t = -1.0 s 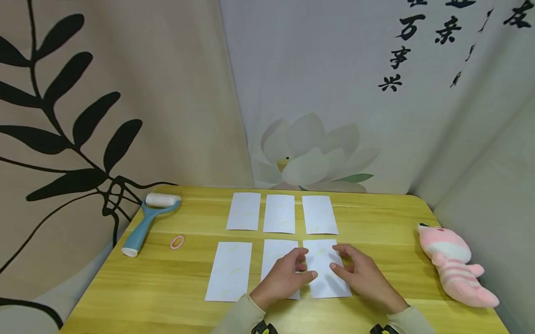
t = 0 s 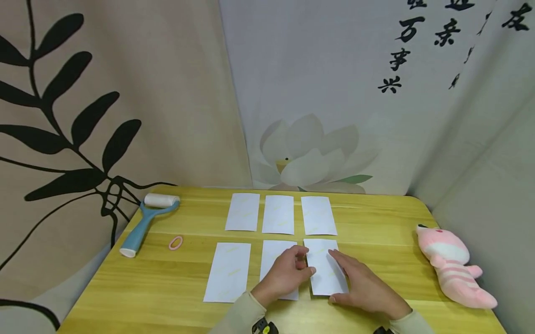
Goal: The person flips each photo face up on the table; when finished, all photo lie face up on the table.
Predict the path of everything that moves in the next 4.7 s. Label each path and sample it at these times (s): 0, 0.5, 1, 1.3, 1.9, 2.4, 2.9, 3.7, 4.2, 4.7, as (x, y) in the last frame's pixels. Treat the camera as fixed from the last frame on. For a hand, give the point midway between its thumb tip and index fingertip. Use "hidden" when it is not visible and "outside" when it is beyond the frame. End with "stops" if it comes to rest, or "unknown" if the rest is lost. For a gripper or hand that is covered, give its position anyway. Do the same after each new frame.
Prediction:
left hand: (308, 259) (307, 257) (312, 252) (318, 248) (333, 256) (325, 255) (307, 249) (306, 255) stops
right hand: (324, 272) (324, 275) (321, 262) (322, 255) (326, 248) (332, 249) (334, 248) (337, 256) stops

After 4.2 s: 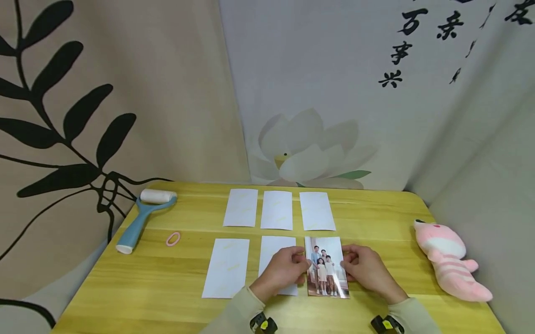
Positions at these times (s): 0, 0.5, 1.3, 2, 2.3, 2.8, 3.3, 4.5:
left hand: (303, 253) (302, 251) (267, 248) (261, 245) (261, 247) (265, 247) (258, 247) (263, 243)
right hand: (335, 256) (335, 253) (302, 245) (285, 255) (281, 260) (276, 274) (278, 272) (274, 261)

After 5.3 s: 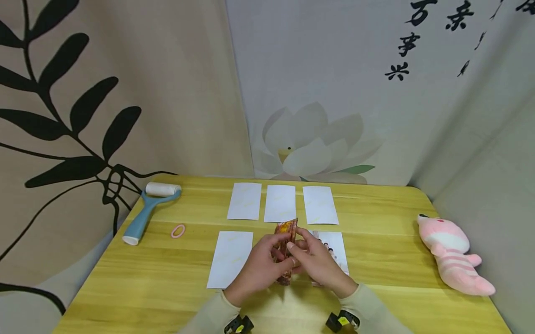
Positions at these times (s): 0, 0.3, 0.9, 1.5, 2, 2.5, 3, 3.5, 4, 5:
dog in autumn photo: (285, 249) (286, 251) (283, 252) (280, 256) (279, 256) (281, 257) (279, 258) (282, 254) stops
left hand: (290, 245) (291, 247) (265, 237) (260, 242) (260, 243) (260, 244) (258, 246) (250, 246) (227, 246) (220, 240)
right hand: (284, 234) (286, 237) (290, 236) (288, 241) (292, 244) (293, 247) (291, 251) (287, 248) (266, 246) (241, 252)

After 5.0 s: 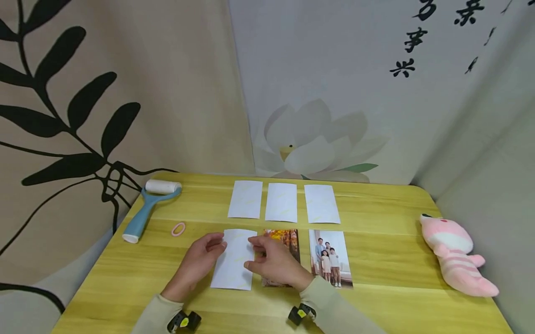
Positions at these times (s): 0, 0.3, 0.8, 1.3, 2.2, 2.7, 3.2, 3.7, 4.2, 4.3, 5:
family portrait photo: (234, 259) (234, 259) (234, 258) (233, 258) (234, 257) (231, 249) (237, 252) (242, 249) (239, 252) stops
left hand: (220, 239) (221, 239) (222, 239) (217, 239) (217, 250) (220, 237) (239, 242) (244, 247) (223, 235) (218, 235) (219, 244)
right hand: (241, 251) (236, 260) (232, 269) (233, 268) (232, 269) (230, 250) (236, 239) (238, 245) (243, 245) (245, 249) (246, 244)

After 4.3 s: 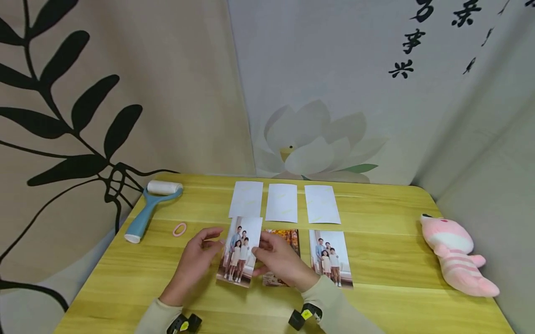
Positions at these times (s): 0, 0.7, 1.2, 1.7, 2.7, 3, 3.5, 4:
left hand: (219, 235) (219, 244) (217, 241) (215, 245) (215, 247) (214, 249) (235, 231) (268, 216)
right hand: (246, 249) (247, 244) (251, 239) (250, 244) (251, 246) (259, 241) (283, 228) (307, 211)

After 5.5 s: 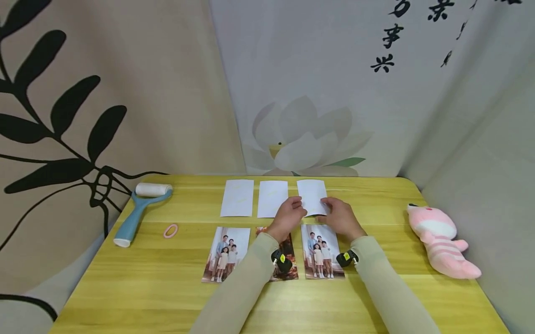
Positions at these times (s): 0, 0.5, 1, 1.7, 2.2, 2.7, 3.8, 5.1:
left hand: (299, 203) (296, 202) (299, 204) (302, 197) (314, 200) (317, 206) (294, 206) (291, 205)
right hand: (315, 208) (316, 208) (315, 207) (310, 196) (313, 186) (315, 191) (321, 195) (321, 198)

